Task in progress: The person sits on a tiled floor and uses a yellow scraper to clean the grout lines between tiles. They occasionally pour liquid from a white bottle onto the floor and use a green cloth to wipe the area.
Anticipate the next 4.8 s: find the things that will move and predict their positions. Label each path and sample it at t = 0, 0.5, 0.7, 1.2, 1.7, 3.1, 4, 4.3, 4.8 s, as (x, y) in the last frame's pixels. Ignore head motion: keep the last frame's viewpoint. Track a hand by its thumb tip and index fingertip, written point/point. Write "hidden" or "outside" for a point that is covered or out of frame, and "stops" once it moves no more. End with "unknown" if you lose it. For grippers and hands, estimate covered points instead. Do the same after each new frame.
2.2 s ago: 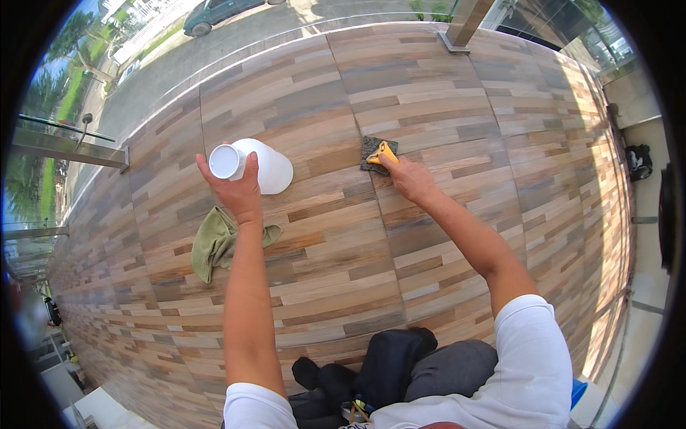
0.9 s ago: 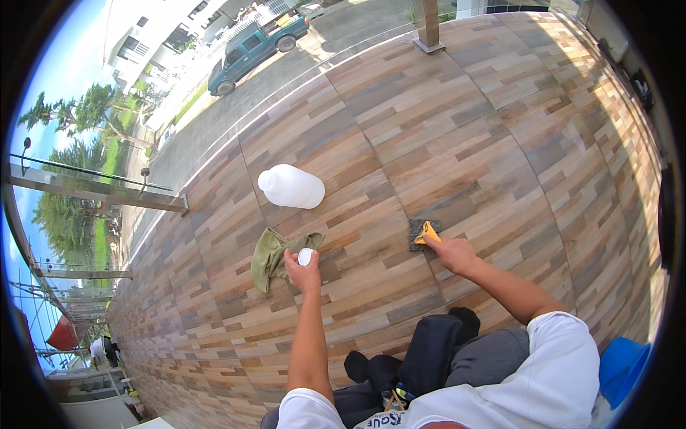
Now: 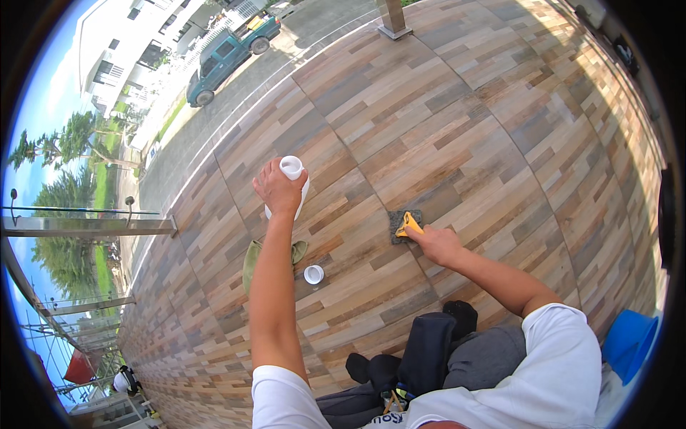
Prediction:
white plastic bottle: (289, 191) (277, 199) (281, 197) (283, 195) (285, 194) (212, 304) stops
white bottle cap: (314, 275) (314, 275) (314, 275) (314, 275) (314, 275) (314, 275) (319, 275) (299, 282) (225, 305)
yellow scraper: (409, 225) (408, 225) (409, 225) (408, 226) (407, 226) (441, 253) (396, 218) (369, 170) (464, 345)
dark green scouring pad: (404, 226) (403, 226) (403, 226) (402, 226) (403, 226) (434, 253) (392, 219) (366, 170) (461, 340)
left hand: (303, 171)/(282, 160) (317, 181)/(304, 163) (322, 180)/(309, 162) (317, 172)/(314, 163) (325, 175)/(311, 158) (193, 300)/(192, 303) (328, 288)/(327, 268) (312, 289)/(297, 270) (198, 317)/(189, 316)
right hand: (424, 244)/(409, 229) (423, 244)/(408, 229) (423, 245)/(408, 230) (422, 245)/(408, 230) (420, 246)/(412, 229) (448, 263)/(440, 249) (401, 233)/(402, 221) (374, 184)/(377, 175) (459, 354)/(464, 341)

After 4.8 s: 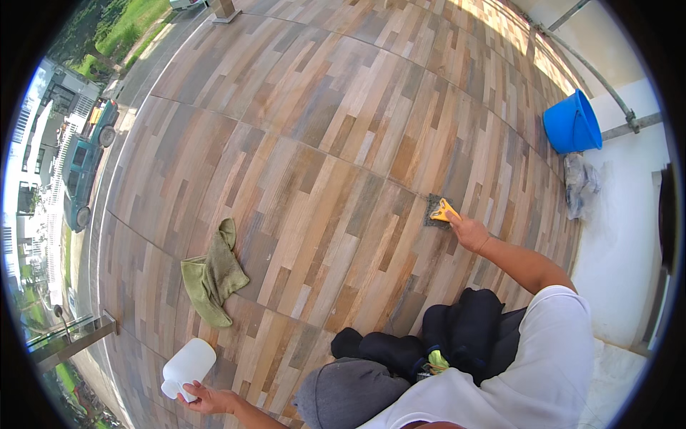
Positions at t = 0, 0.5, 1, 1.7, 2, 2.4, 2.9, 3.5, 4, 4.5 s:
white bottle cap: (197, 343) (167, 405) (164, 395) (183, 391) hidden hidden hidden hidden hidden hidden
yellow scraper: (444, 212) (296, 125) (463, 213) (434, 201) (506, 245) (419, 203) (456, 221) (376, 168) (509, 251) (378, 182)
dark green scouring pad: (437, 211) (294, 125) (455, 215) (431, 198) (505, 244) (418, 199) (455, 217) (375, 165) (508, 248) (377, 178)
left hand: (184, 383)/(177, 392) (167, 402)/(163, 408) (164, 385)/(156, 389) (290, 338)/(300, 351) (305, 345)/(320, 364) (308, 338)/(324, 352) (296, 343)/(311, 347) (283, 355)/(295, 349) (281, 351)/(296, 340) (278, 353)/(292, 343)
right hand: (447, 223)/(441, 210) (306, 140)/(295, 132) (472, 222)/(463, 208) (439, 218)/(441, 205) (501, 250)/(505, 244) (427, 223)/(430, 210) (460, 236)/(465, 228) (383, 192)/(383, 177) (501, 254)/(505, 249) (386, 204)/(385, 190)

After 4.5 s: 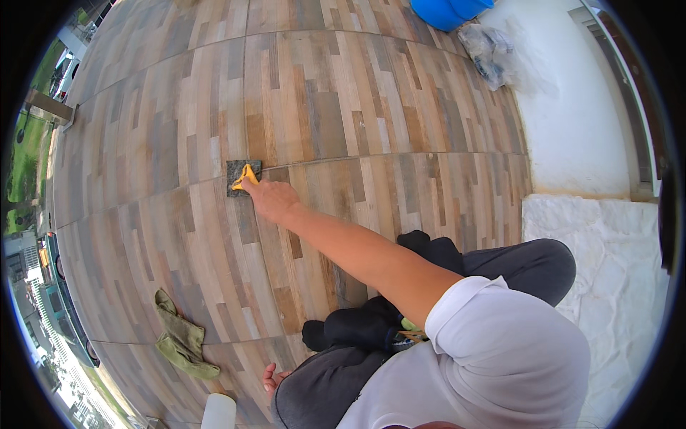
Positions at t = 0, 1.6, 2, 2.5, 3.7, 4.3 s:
yellow scraper: (245, 179) (214, 177) (386, 149) (333, 158) (512, 160) (522, 161)
dark green scouring pad: (242, 177) (211, 178) (383, 146) (319, 159) (511, 158) (522, 159)
left hand: (257, 381)/(267, 364) (258, 388)/(265, 366) (251, 352)/(267, 333) (302, 292)/(314, 279) (339, 270)/(337, 268) (321, 275)/(320, 273)
right hand: (265, 194)/(258, 181) (227, 192)/(218, 182) (387, 164)/(389, 157) (345, 172)/(334, 169) (509, 164)/(510, 163) (520, 162)/(520, 161)

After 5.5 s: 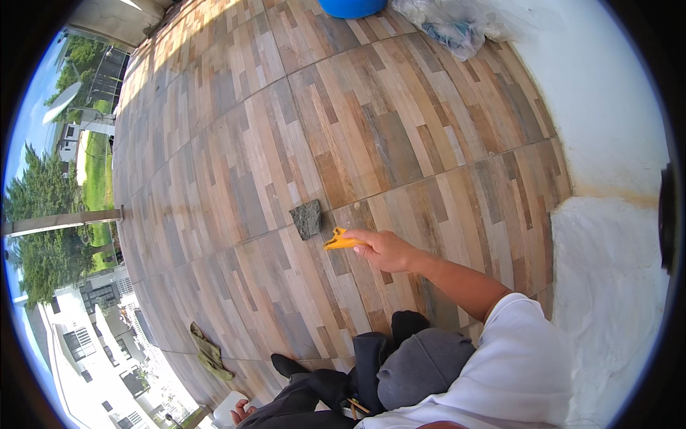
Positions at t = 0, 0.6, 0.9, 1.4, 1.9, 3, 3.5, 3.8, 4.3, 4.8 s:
yellow scraper: (342, 240) (407, 151) (403, 149) (377, 187) (374, 204) (386, 230) (372, 183) (380, 221) (370, 190) (371, 191)
left hand: (228, 403)/(243, 394) (259, 410)/(275, 403) (260, 408)/(280, 404) (258, 411)/(276, 403) (256, 400)/(278, 397) (209, 383)/(191, 372) (218, 376)/(199, 363) stops
right hand: (359, 248)/(349, 236) (413, 159)/(406, 146) (409, 159)/(404, 148) (384, 199)/(377, 188) (384, 223)/(377, 207) (387, 242)/(381, 224) (380, 204)/(374, 185) (385, 237)/(380, 219) (377, 206)/(371, 189) (372, 202)/(369, 188)

